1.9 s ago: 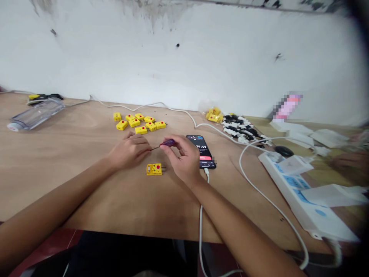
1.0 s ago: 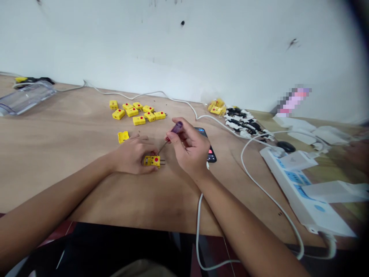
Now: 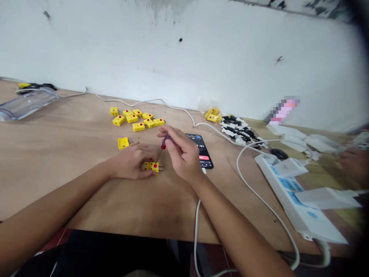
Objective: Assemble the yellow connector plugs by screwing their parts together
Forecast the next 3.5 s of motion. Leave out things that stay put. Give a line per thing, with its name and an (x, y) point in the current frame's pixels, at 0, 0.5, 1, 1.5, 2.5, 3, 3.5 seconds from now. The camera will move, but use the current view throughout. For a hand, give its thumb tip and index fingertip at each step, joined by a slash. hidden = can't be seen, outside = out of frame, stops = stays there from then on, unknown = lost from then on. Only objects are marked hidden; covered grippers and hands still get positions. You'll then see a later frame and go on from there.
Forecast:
right hand: (166, 142)/(158, 126) (162, 138)/(159, 128) (161, 137)/(161, 127) (160, 138)/(154, 128) (161, 137)/(151, 128) (163, 135)/(157, 128) (160, 145)/(154, 150)

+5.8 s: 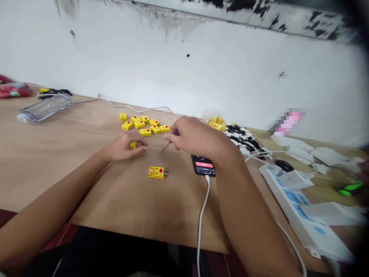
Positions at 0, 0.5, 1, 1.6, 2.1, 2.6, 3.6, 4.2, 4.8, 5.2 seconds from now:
purple-handled screwdriver: (171, 142) (146, 144) (146, 142) (160, 129) (177, 144) (178, 151) (177, 151) (177, 151) (168, 155) (164, 156)
left hand: (147, 151)/(147, 150) (137, 145)/(138, 145) (135, 142)/(137, 143) (143, 141)/(143, 140) (149, 154)/(153, 154) (158, 179)/(166, 171) (161, 180)/(165, 168) stops
right hand: (167, 138)/(172, 145) (149, 140)/(149, 148) (151, 139)/(151, 147) (163, 128)/(162, 136) (181, 145)/(185, 151) (181, 153)/(186, 159) (180, 154)/(187, 158) (180, 154)/(187, 160) (169, 160)/(169, 160) (166, 156)/(166, 158)

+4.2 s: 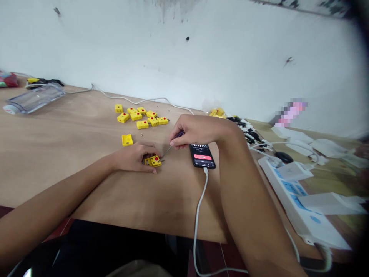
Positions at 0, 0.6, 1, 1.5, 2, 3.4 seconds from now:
purple-handled screwdriver: (174, 142) (164, 146) (160, 147) (165, 149) (160, 148) hidden
right hand: (176, 146)/(184, 151) (165, 151)/(166, 152) (162, 147)/(162, 150) (167, 152)/(161, 152) (166, 151)/(158, 149) (160, 145)/(157, 147)

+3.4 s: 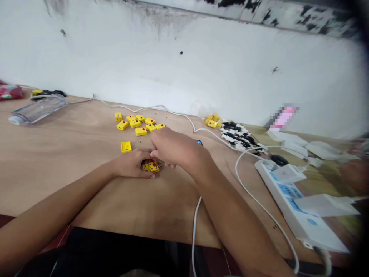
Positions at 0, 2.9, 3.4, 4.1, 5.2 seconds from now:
purple-handled screwdriver: hidden hidden (178, 137) (177, 123) (184, 128)
yellow connector cover: (126, 147) (126, 147) (125, 148) (139, 147) (152, 164)
left hand: (154, 177)/(160, 165) (150, 180)/(160, 167) (123, 154)/(133, 149) (142, 138)/(145, 151) (157, 170)/(158, 163)
right hand: (157, 151)/(154, 153) (159, 163)/(161, 163) (189, 140)/(181, 141) (178, 129)/(175, 126) (183, 133)/(183, 129)

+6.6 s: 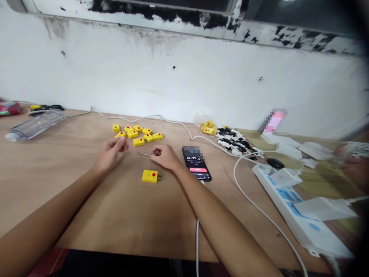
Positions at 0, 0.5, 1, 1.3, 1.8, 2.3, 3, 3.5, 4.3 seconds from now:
left hand: (126, 138)/(127, 148) (129, 139)/(126, 149) (134, 154)/(137, 147) (133, 154)/(136, 149) (133, 152)/(135, 149) (133, 152)/(134, 149) (140, 156)/(140, 152) (141, 157)/(140, 154) (141, 155)/(143, 156)

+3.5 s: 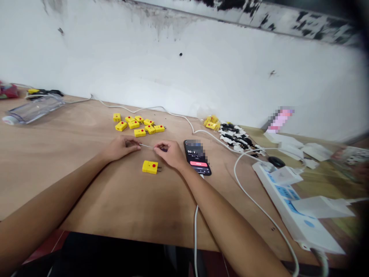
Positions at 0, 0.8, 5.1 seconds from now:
left hand: (141, 147)/(141, 145) (142, 146)/(143, 146) (148, 173)/(148, 162)

